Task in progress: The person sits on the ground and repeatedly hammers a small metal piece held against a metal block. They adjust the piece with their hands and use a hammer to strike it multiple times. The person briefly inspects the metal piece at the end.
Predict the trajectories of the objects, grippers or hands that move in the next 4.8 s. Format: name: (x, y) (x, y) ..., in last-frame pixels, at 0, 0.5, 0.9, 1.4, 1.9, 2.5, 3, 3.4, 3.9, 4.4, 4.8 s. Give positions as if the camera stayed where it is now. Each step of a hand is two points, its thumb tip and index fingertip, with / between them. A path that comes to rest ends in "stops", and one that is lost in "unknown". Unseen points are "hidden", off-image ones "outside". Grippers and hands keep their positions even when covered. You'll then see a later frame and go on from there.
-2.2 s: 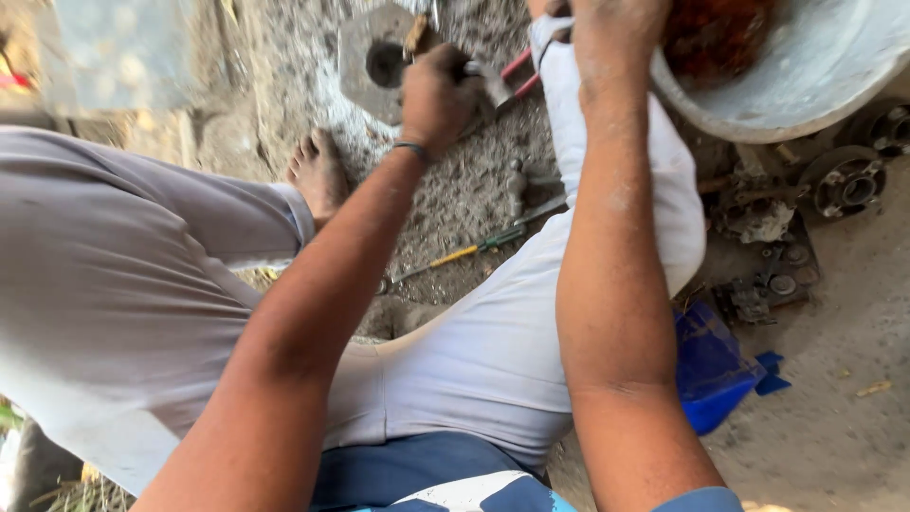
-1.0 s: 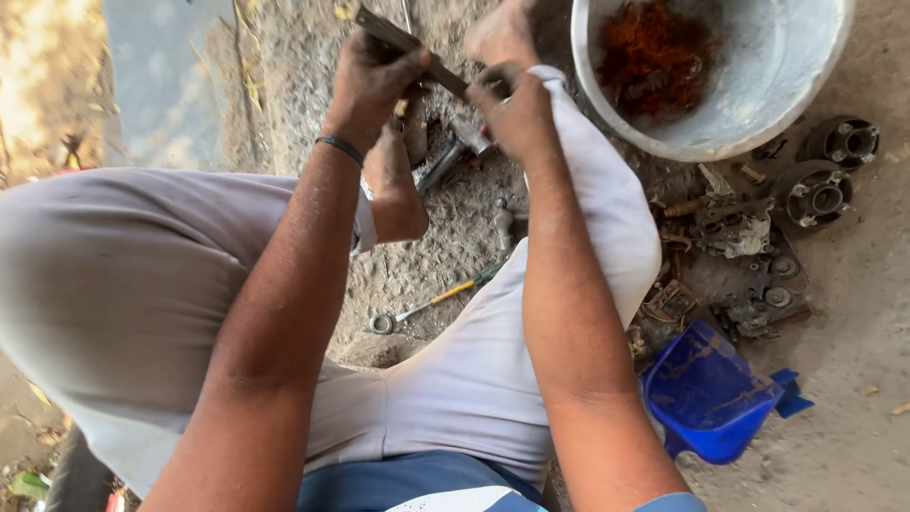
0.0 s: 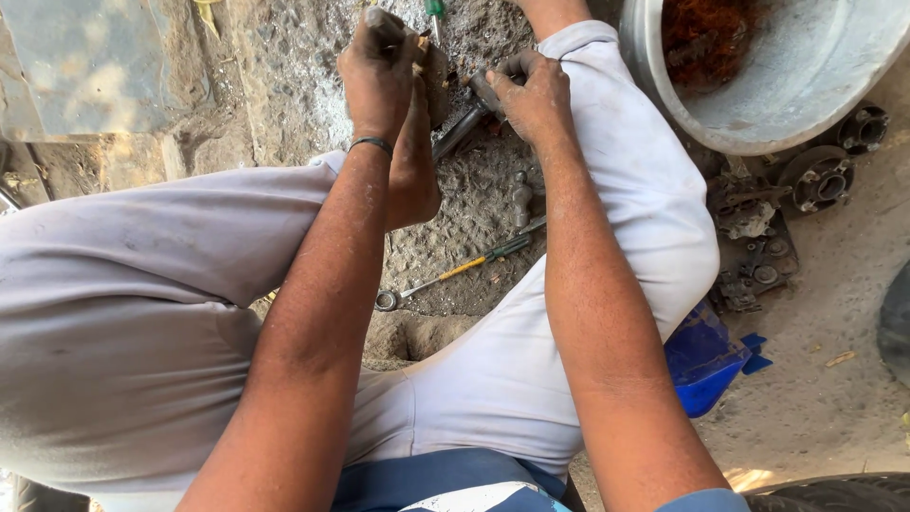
dark steel chisel: (390, 31) (398, 29) (402, 17) (405, 13) (442, 23) (450, 24) (374, 13) (399, 16) (416, 15) (442, 15) (452, 17)
steel-handled sledge hammer: (473, 117) (475, 113) (475, 116) (491, 98) outside (607, 34) (557, 64) (587, 52) (578, 38) (489, 0) outside
left hand: (409, 32)/(403, 37) (418, 31)/(407, 28) (419, 28)/(411, 22) (422, 27)/(415, 15) (438, 36)/(433, 20) (436, 41)/(440, 29) (406, 12)/(396, 8) (423, 17)/(412, 14) (435, 18)/(425, 9) (437, 29)/(434, 10) (443, 38)/(441, 16)
right hand: (491, 78)/(501, 77) (475, 122)/(493, 121) (445, 136)/(468, 148) (479, 121)/(488, 127) (466, 41)/(467, 52) (539, 10)/(498, 26) (523, 105)/(528, 132) (547, 84)/(546, 111) (531, 77)/(534, 97) (473, 62)/(491, 66) (512, 55)/(522, 55)

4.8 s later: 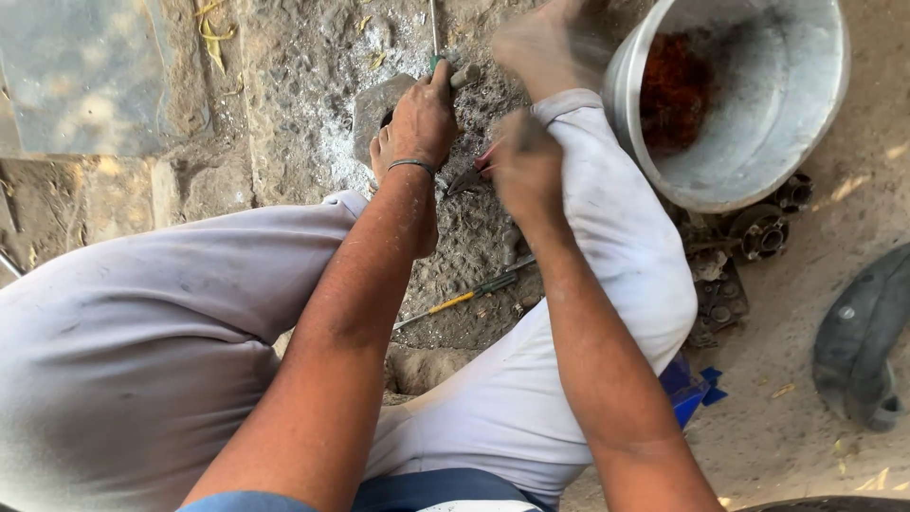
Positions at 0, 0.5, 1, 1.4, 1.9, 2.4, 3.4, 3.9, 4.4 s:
dark steel chisel: (455, 80) (393, 73) (406, 81) (454, 88) (447, 85) (403, 81) stops
steel-handled sledge hammer: (547, 78) (569, 141) (563, 132) (831, 210) (543, 142) (569, 133) (489, 124) (548, 127) (542, 129)
left hand: (445, 96)/(446, 78) (419, 74)/(409, 70) (428, 91)/(418, 77) (447, 120)/(440, 93) (445, 98)/(438, 77) (423, 86)/(415, 79) (441, 107)/(439, 80) (421, 87)/(407, 76) (426, 94)/(416, 81)
right hand: (520, 126)/(529, 126) (521, 182)/(535, 191) (516, 175)/(531, 185) (765, 157)/(751, 160) (505, 201)/(519, 207) (518, 185)/(536, 194) (483, 169)/(503, 160) (508, 184)/(525, 195) (506, 186)/(521, 184)

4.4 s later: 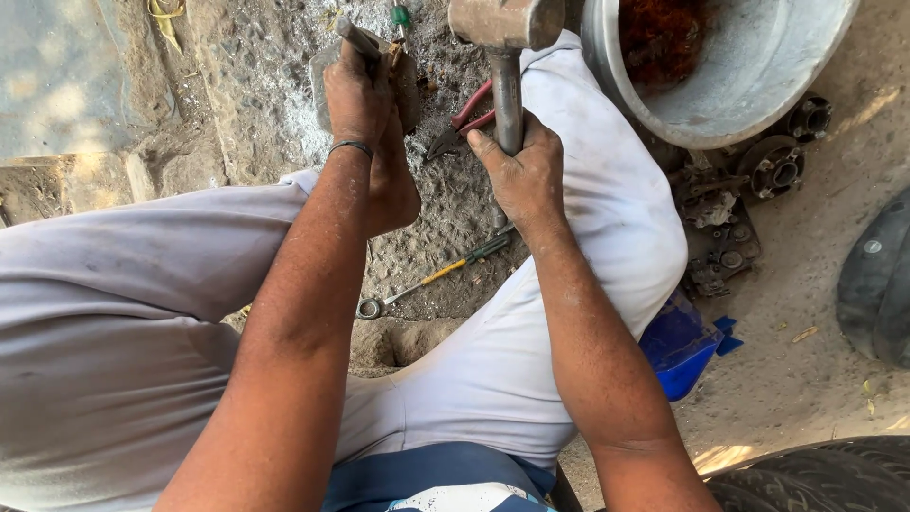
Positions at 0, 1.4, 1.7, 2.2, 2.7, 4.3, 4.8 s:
dark steel chisel: (363, 43) (390, 40) (367, 37) (402, 43) (410, 47) (419, 37) (360, 30)
steel-handled sledge hammer: (506, 68) (564, 46) (537, 60) (580, 58) (793, 122) hidden (543, 30)
left hand: (386, 47)/(372, 33) (403, 55)/(390, 35) (391, 48)/(372, 32) (404, 49)/(394, 37) (409, 76)/(395, 44) (409, 51)/(405, 37) (387, 31)/(372, 27)
right hand: (474, 137)/(492, 133) (509, 106)/(532, 129) (499, 109)/(521, 121) (532, 102)/(560, 101) (430, 18)/(450, 2) unknown

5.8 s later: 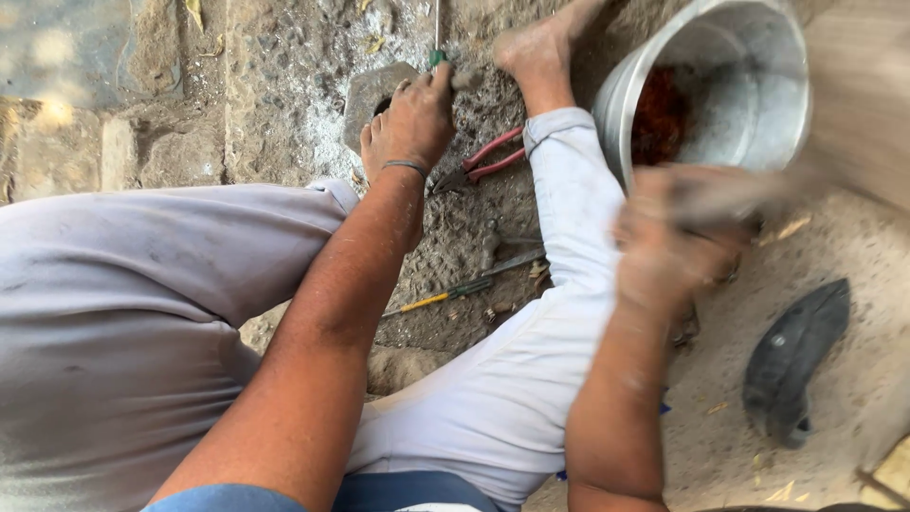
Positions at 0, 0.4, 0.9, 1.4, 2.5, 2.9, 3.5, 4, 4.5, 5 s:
dark steel chisel: (458, 81) (461, 82) (398, 60) (426, 69) (446, 62) (400, 63) (443, 76) (456, 82) (423, 84) (408, 74)
steel-handled sledge hammer: (789, 178) (633, 128) (609, 109) (601, 119) (530, 94) (632, 174) (501, 111) (520, 140) (538, 167) (609, 168)
left hand: (443, 89)/(446, 77) (441, 91)/(444, 74) (426, 58)/(414, 52) (447, 67)/(436, 65) (451, 69)/(440, 62) (426, 67)/(415, 66) (440, 84)/(434, 71) (447, 106)/(442, 75) (436, 83)/(427, 69) (427, 84)/(416, 75)
right hand: (660, 187)/(662, 191) (547, 155)/(573, 149) (535, 172)/(553, 187) (539, 170)/(557, 188) (493, 168)/(501, 172) (559, 191)/(570, 208) (484, 162)/(502, 160) unknown

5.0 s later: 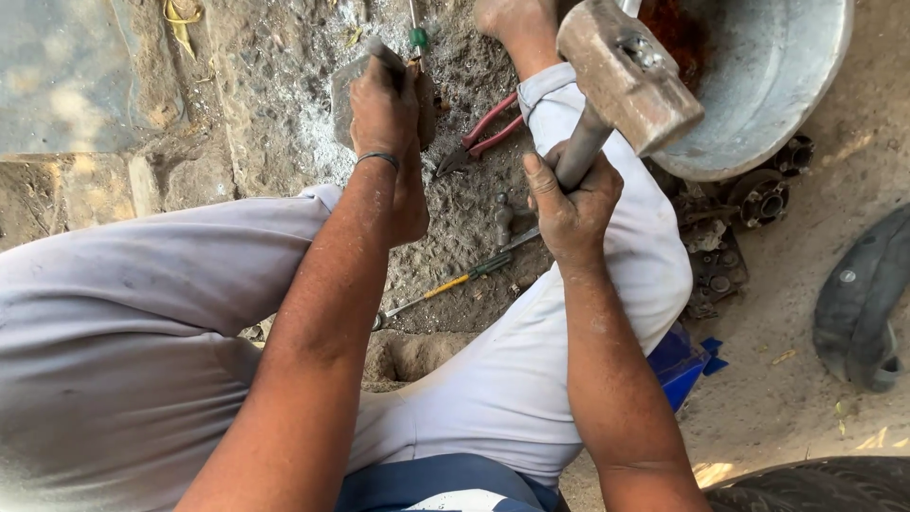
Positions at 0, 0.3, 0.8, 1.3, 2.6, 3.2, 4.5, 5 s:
dark steel chisel: (388, 58) (430, 71) (434, 63) (415, 67) (427, 63) (426, 70) (415, 77) (427, 74)
steel-handled sledge hammer: (600, 117) (485, 98) (504, 101) (523, 104) (499, 74) (479, 120) (469, 114) (592, 100)
left hand: (410, 65)/(397, 57) (425, 85)/(416, 62) (425, 86)/(420, 66) (416, 66)/(408, 59) (425, 79)/(414, 61) (426, 81)/(415, 63) (421, 82)/(412, 70) (425, 84)/(414, 76)
right hand: (530, 154)/(546, 170) (476, 153)/(490, 140) outside (493, 179)/(512, 186) (486, 152)/(496, 153) (487, 197)/(503, 200) (465, 175)/(484, 175) (504, 154)/(509, 164)

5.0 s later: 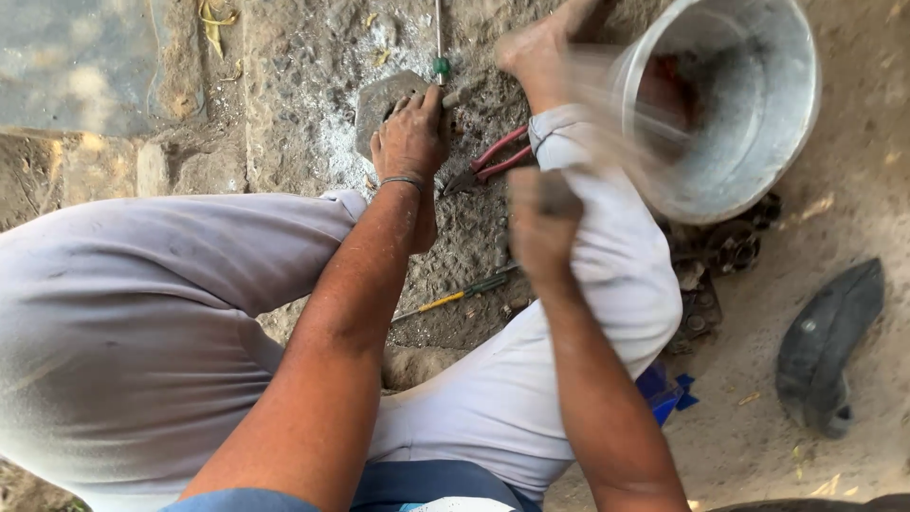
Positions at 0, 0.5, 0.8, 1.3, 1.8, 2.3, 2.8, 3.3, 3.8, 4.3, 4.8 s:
dark steel chisel: (448, 101) (388, 78) (416, 82) (414, 86) (401, 82) (417, 83) (454, 92) (422, 86) (387, 80) (426, 85) (470, 92)
steel-handled sledge hammer: (604, 142) (546, 111) (561, 119) (541, 119) (541, 118) (538, 119) (505, 117) (759, 226) (614, 117) (632, 128) hidden
left hand: (445, 109)/(435, 102) (415, 77)/(408, 75) (439, 83)/(426, 79) (434, 95)/(424, 88) (431, 82)/(420, 82) (442, 82)/(431, 83) (453, 113)/(445, 81) (446, 105)/(454, 72) (414, 70)/(402, 70) (440, 90)/(432, 87) (437, 110)/(451, 80)
right hand: (521, 180)/(523, 190) (500, 183)/(515, 199) (512, 183)/(526, 200) (503, 189)/(515, 203) (502, 187)/(515, 200) (504, 184)/(515, 197) (495, 177)/(513, 173) (488, 131)/(508, 137) (539, 171)/(548, 189) (552, 181)/(562, 199) outside

